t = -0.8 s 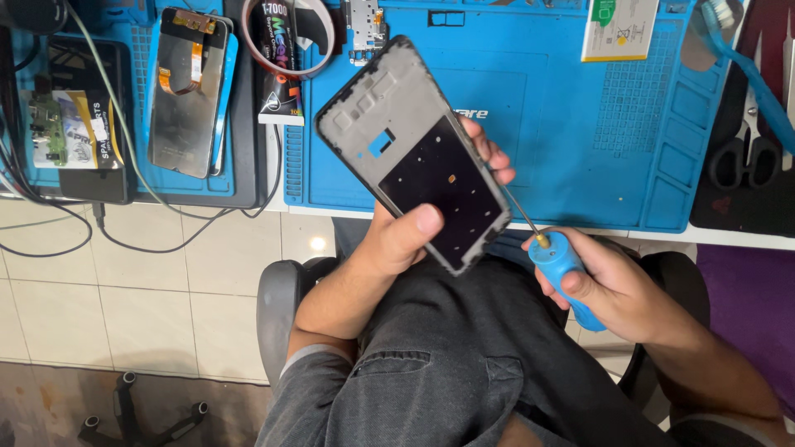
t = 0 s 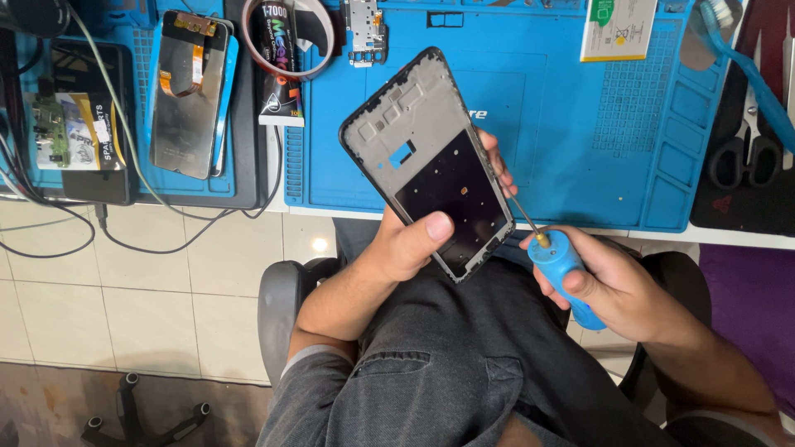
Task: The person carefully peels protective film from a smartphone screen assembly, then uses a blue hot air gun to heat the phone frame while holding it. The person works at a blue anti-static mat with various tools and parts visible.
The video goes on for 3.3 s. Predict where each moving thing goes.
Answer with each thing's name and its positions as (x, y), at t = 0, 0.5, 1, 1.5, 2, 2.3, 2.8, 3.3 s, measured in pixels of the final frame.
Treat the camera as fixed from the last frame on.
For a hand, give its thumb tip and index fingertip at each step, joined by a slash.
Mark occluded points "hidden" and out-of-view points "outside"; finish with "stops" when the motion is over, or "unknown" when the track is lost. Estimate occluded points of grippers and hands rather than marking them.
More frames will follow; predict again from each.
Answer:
gray and black phone frame: (429, 163) (425, 167) (425, 173) (434, 177) (443, 182) (446, 185) (430, 185) (449, 197)
left hand: (446, 219)/(484, 147) (451, 224)/(465, 114) (462, 242)/(458, 118) (473, 247)/(469, 122) (481, 256)/(479, 134) (480, 257)/(481, 136) (419, 218)/(470, 123) (401, 234)/(472, 136)

